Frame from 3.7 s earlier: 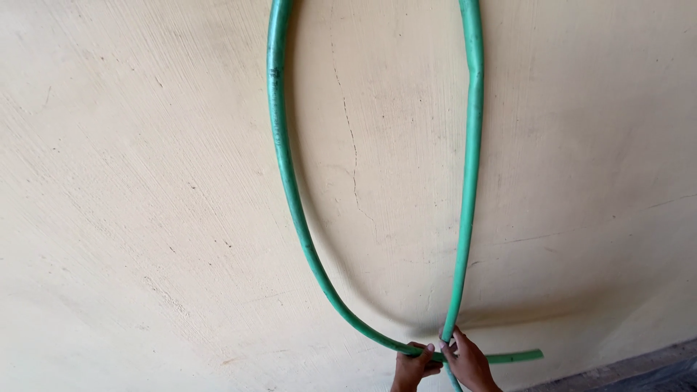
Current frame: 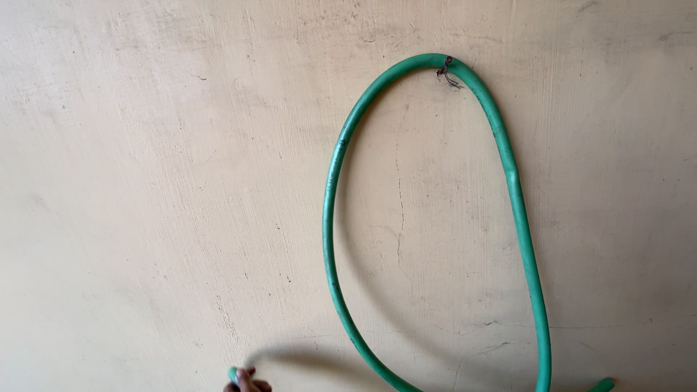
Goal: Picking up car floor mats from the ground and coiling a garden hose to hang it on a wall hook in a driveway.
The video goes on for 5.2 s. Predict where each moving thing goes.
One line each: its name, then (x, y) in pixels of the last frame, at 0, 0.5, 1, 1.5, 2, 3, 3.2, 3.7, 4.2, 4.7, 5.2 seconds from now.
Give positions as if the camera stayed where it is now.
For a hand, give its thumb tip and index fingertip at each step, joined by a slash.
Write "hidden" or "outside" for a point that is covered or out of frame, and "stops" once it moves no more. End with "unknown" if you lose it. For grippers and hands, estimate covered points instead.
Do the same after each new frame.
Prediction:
green garden hose: hidden (529, 240) (400, 259) (351, 279) (382, 249) (359, 240) (365, 235) (401, 203) (369, 239) (385, 217) (385, 260)

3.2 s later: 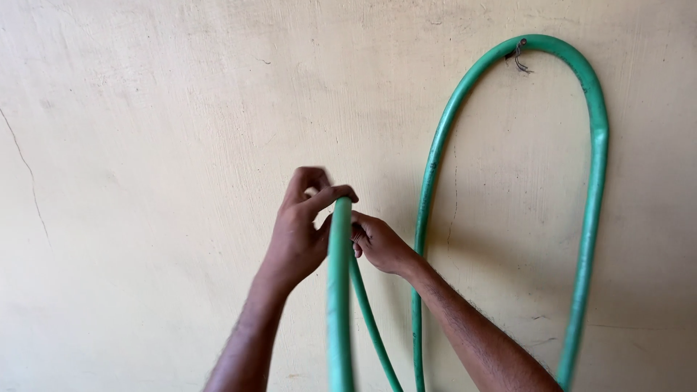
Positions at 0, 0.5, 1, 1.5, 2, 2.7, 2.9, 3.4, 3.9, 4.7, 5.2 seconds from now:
green garden hose: (421, 218) (464, 187) (430, 221) (442, 201) (446, 242) (443, 299) outside outside outside outside hidden
left hand: (350, 212)/(357, 193) (337, 168)/(328, 179) (319, 139)/(325, 148) (277, 170)/(259, 184) (201, 249)/(205, 270) outside outside outside outside outside outside
right hand: (353, 226)/(343, 233) (514, 241)/(457, 250) outside/(464, 360) (515, 378)/(509, 335) (526, 353)/(511, 334) outside outside outside outside outside unknown

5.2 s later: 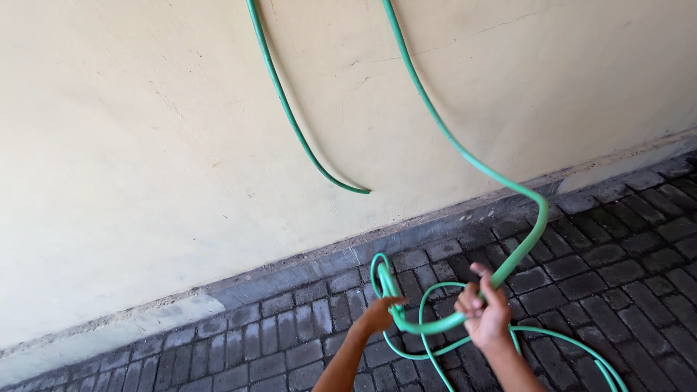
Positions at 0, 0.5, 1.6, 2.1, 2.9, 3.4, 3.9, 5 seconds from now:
green garden hose: (521, 250) (446, 300) (385, 285) (319, 190) (280, 80) (288, 107) (321, 87) (341, 36)
left hand: (382, 315)/(408, 298) (407, 328)/(404, 314) outside (359, 384)/(353, 371) (304, 182)/(305, 179) (306, 141)/(302, 132) (342, 112)/(332, 108) (336, 87)/(328, 84)
right hand: (482, 278)/(470, 270) (514, 237)/(506, 237) (371, 247)/(372, 246) (310, 210)/(310, 186) (303, 86)/(282, 55) outside outside outside

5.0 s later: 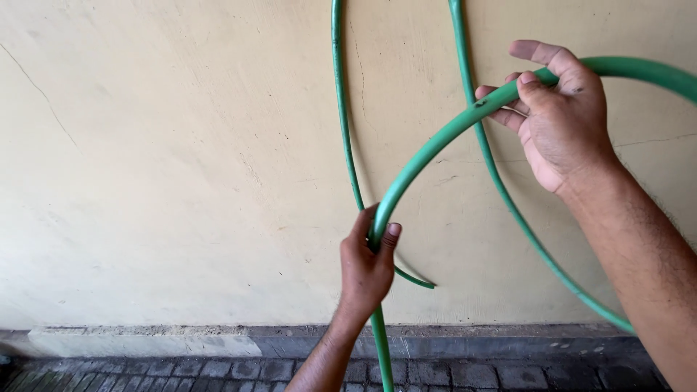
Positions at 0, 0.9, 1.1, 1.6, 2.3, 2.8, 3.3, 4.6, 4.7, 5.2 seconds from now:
green garden hose: (414, 169) (268, 213) (222, 213) (311, 148) (255, 195) (311, 186) (400, 152) (351, 68) stops
left hand: (397, 224)/(390, 212) (209, 139)/(211, 122) (154, 153)/(189, 144) (161, 196)/(148, 163) (79, 157)/(72, 135) (94, 92)/(84, 58) (215, 19)/(207, 9) outside outside outside
right hand: (522, 77)/(510, 50) (257, 279)/(254, 265) (169, 247)/(178, 230) (183, 183)/(184, 179) (370, 250)/(360, 245) (262, 145)/(255, 128) (358, 49)/(361, 53) outside outside outside

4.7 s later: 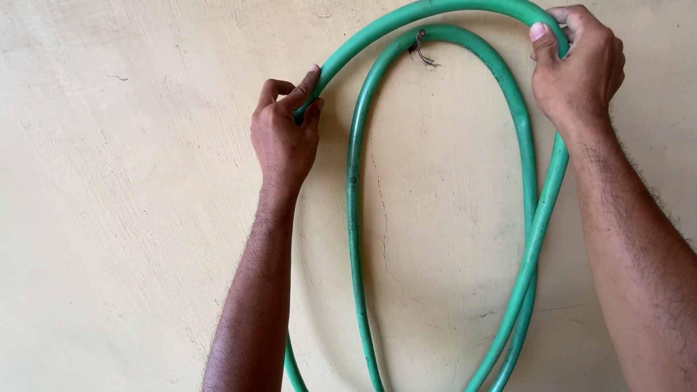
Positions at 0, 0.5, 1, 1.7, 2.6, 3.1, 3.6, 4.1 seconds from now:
green garden hose: (353, 194) (353, 192) (350, 185) (346, 186) (341, 179) (338, 215) (345, 274) (361, 315)
left hand: (318, 100)/(313, 67) (319, 102)/(320, 71) (328, 106)/(328, 81) (334, 107)/(331, 80) (340, 199)/(334, 165) (365, 308)/(360, 277) outside outside
right hand: (535, 25)/(544, 20) (519, 34)/(529, 23) (508, 54)/(516, 42) (510, 97)/(522, 51) (532, 183)/(546, 141) (517, 266)/(533, 225) (504, 347)/(527, 311) outside

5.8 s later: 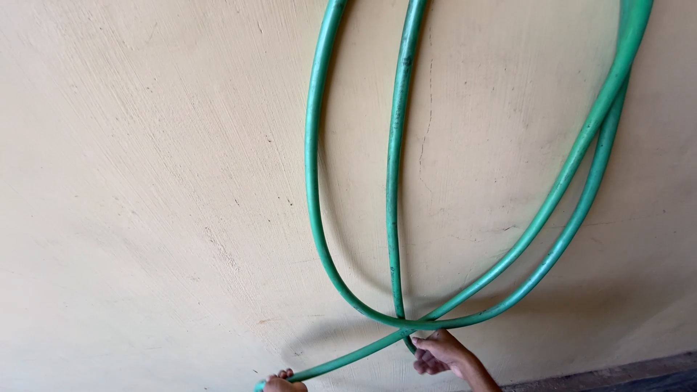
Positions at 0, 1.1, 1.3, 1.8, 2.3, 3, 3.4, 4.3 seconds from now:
green garden hose: (393, 229) (388, 230) (389, 235) (392, 251) (386, 243) (391, 226) (389, 243) (394, 275)
left hand: (277, 374)/(272, 367) (133, 278)/(86, 267) (160, 271)/(97, 253) (275, 295)/(262, 279) (262, 385)/(228, 383) (158, 365)/(159, 387) (107, 354)/(66, 304) outside
right hand: (412, 338)/(414, 358) (437, 299)/(429, 293) (414, 320)/(404, 299) (314, 349)/(294, 306) (339, 304)/(326, 281) (371, 278)/(365, 248) (342, 385)/(322, 368) unknown

